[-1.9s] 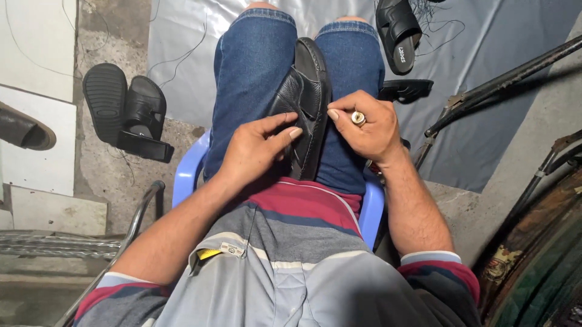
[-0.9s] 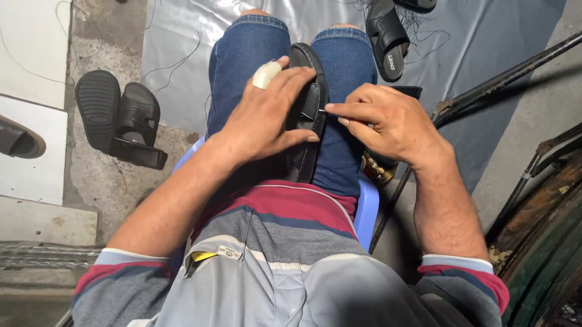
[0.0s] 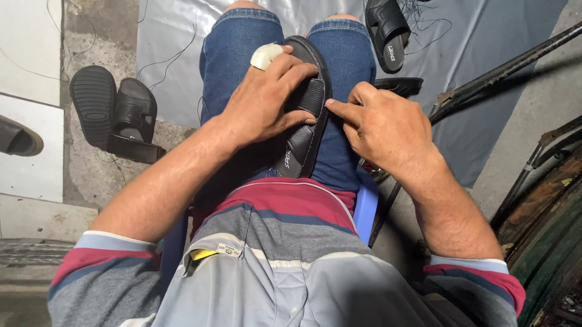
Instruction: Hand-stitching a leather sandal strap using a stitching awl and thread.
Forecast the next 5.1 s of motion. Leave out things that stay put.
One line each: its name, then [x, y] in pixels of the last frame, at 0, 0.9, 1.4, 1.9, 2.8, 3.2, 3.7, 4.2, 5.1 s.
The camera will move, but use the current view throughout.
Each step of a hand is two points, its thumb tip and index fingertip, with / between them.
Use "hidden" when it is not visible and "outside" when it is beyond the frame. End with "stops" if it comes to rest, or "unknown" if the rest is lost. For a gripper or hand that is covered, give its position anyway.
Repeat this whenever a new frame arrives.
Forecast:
black stitching thread: hidden hidden hidden hidden [313, 110] [308, 113] [303, 117] [300, 116] hidden
left hand: [315, 121]/[314, 68] [318, 123]/[315, 68] [288, 129]/[280, 92] [281, 168]/[282, 166] [303, 118]/[287, 104] [307, 124]/[299, 113] [293, 121]/[280, 114] [286, 122]/[273, 122] [297, 124]/[296, 120]
right hand: [345, 118]/[330, 104] [337, 106]/[326, 101] [330, 111]/[328, 100] [330, 108]/[325, 99] [332, 102]/[329, 101] [325, 105]/[322, 96] [323, 104]/[323, 102] [323, 107]/[330, 99] [321, 109]/[329, 98]

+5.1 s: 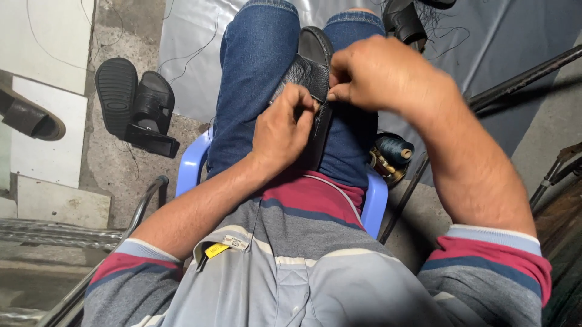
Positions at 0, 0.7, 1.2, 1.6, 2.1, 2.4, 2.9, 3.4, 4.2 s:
black leather sandal: [311, 93] [312, 96] [309, 97] [310, 94] [311, 99] [313, 95] [323, 85] [321, 91] [315, 95]
brass-handled stitching awl: hidden hidden hidden hidden [361, 104] [393, 95] [363, 113] [359, 120] [368, 102]
black stitching thread: hidden [316, 104] [316, 104] [321, 104] [327, 103] [348, 97] [337, 104] [332, 119] [343, 94]
left hand: [308, 111]/[308, 106] [306, 110]/[297, 104] [309, 106]/[297, 103] [313, 109]/[305, 106] [308, 109]/[299, 103] [307, 107]/[304, 91] [329, 105]/[337, 98] [315, 124]/[322, 119] [307, 121]/[309, 122]
right hand: [333, 97]/[341, 87] [330, 95]/[345, 88] [328, 99]/[338, 93] [325, 95]/[340, 91] [364, 119]/[340, 99] [407, 111]/[368, 84] [338, 107]/[339, 93] [342, 119]/[343, 112] [348, 94]/[347, 87]

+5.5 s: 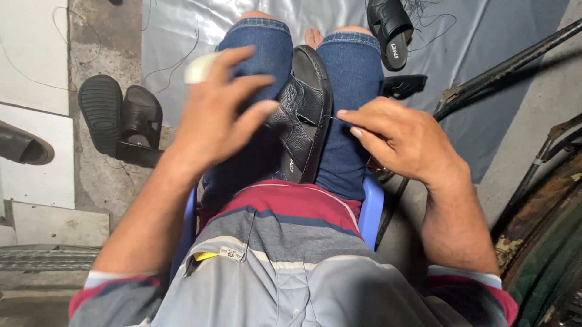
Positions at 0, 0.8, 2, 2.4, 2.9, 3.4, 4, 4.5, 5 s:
brass-handled stitching awl: [359, 124] [355, 119] hidden hidden hidden hidden hidden hidden [407, 76]
black stitching thread: hidden hidden hidden hidden hidden hidden [309, 121] [316, 120] [345, 91]
left hand: [274, 105]/[271, 80] [327, 85]/[297, 96] [335, 84]/[306, 94] [331, 85]/[310, 99] [289, 138]/[284, 113] [274, 156]/[276, 158] [298, 130]/[286, 118] [312, 128]/[297, 119] [298, 128]/[301, 105]
right hand: [359, 130]/[340, 116] [355, 122]/[336, 111] [338, 126]/[330, 108] [327, 117]/[335, 105] [341, 118]/[327, 105] [332, 111]/[335, 106] [336, 106]/[324, 105] [327, 112]/[326, 105] [389, 94]/[368, 74]

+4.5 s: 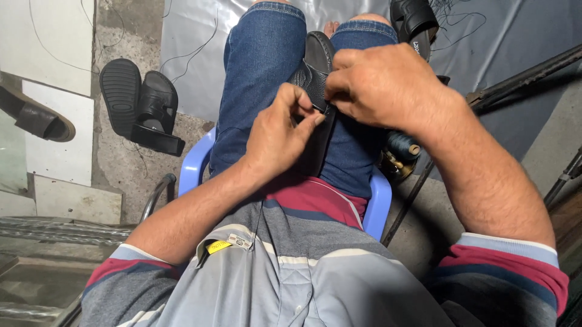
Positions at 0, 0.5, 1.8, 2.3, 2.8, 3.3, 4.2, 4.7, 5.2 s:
black leather sandal: [315, 102] [315, 105] [317, 104] [310, 109] [310, 109] [315, 116] [324, 114] [320, 109] [322, 108]
brass-handled stitching awl: hidden [422, 67] hidden [356, 101] [367, 117] [370, 130] [374, 125] [368, 111] hidden
black stitching thread: [324, 111] [355, 81] hidden [328, 95] [337, 110] [334, 117] hidden hidden hidden
left hand: [319, 119]/[304, 108] [304, 118]/[310, 94] [305, 134]/[309, 122] [292, 158]/[287, 157] [293, 139]/[293, 122] [297, 134]/[303, 122] [319, 137]/[329, 77] [323, 127]/[329, 78] [330, 132]/[334, 70]
right hand: [336, 103]/[336, 96] [401, 86]/[380, 64] unknown

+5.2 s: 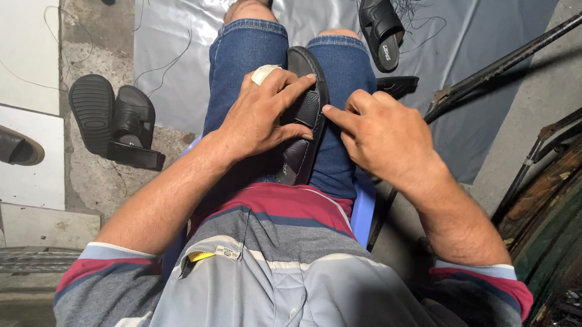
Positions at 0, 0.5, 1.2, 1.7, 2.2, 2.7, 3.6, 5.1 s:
brass-handled stitching awl: hidden hidden hidden hidden hidden hidden [403, 85] [384, 123]
black stitching thread: hidden hidden hidden hidden hidden hidden [340, 97] [337, 127]
left hand: [313, 137]/[312, 77] [317, 133]/[315, 75] [293, 135]/[283, 94] [266, 169]/[268, 165] [287, 138]/[289, 127] [295, 132]/[277, 119] [288, 134]/[285, 126] [285, 156]/[281, 123]
right hand: [346, 126]/[326, 112] [338, 119]/[325, 106] [325, 117]/[332, 108] [328, 117]/[328, 110] [331, 115]/[329, 110] [312, 107]/[320, 102] [387, 119]/[356, 87] [388, 101]/[390, 81]

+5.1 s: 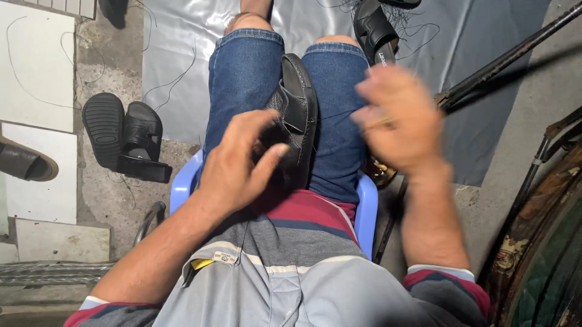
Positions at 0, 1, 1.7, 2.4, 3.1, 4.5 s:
brass-handled stitching awl: [380, 121] [347, 124] [343, 117] [343, 114] hidden hidden
black stitching thread: [335, 127] [314, 115] hidden hidden hidden hidden
left hand: [283, 151]/[278, 120] [273, 150]/[275, 134] [290, 108]/[294, 81] [312, 98]/[304, 102] [322, 96]/[309, 100] [287, 152]/[291, 151]
right hand: [382, 100]/[382, 79] [320, 115]/[316, 110] [347, 123]/[325, 109] [347, 118]/[321, 109] [325, 122]/[331, 115] [322, 113]/[322, 108]

